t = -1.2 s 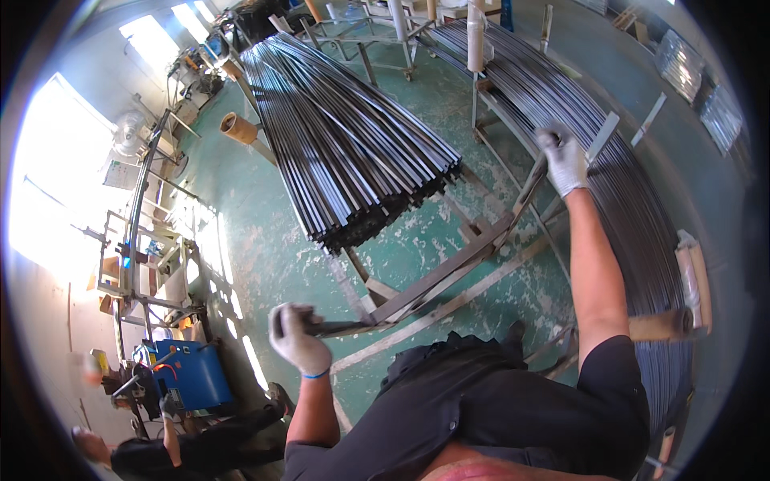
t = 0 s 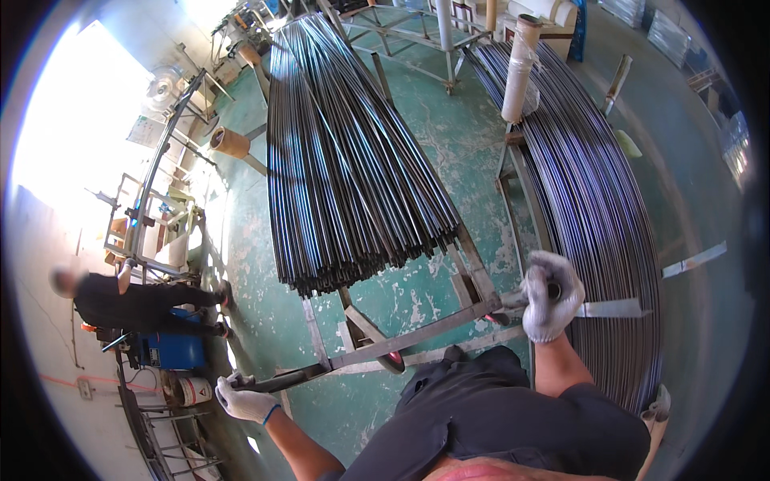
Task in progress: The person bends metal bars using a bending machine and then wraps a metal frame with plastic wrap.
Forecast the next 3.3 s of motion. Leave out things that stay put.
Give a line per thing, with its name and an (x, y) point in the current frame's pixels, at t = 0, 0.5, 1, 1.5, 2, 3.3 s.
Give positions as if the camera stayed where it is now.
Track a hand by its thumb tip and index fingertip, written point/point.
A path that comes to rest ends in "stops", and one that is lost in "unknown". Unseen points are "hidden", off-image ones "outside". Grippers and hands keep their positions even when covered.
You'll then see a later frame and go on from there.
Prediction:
wheeled metal cart loaded with black bars: (359, 210) (373, 180) (380, 141) (366, 101) (345, 66) (324, 21)
left hand: (218, 380)/(230, 377) (216, 377)/(228, 377) (215, 329)/(227, 330) (216, 235)/(229, 238) (235, 155)/(245, 160) (259, 61)/(264, 65)
right hand: (533, 270)/(533, 259) (521, 265)/(526, 249) (509, 187)/(513, 173) (467, 96)/(469, 89) (438, 44)/(440, 41) (372, 2)/(375, 3)

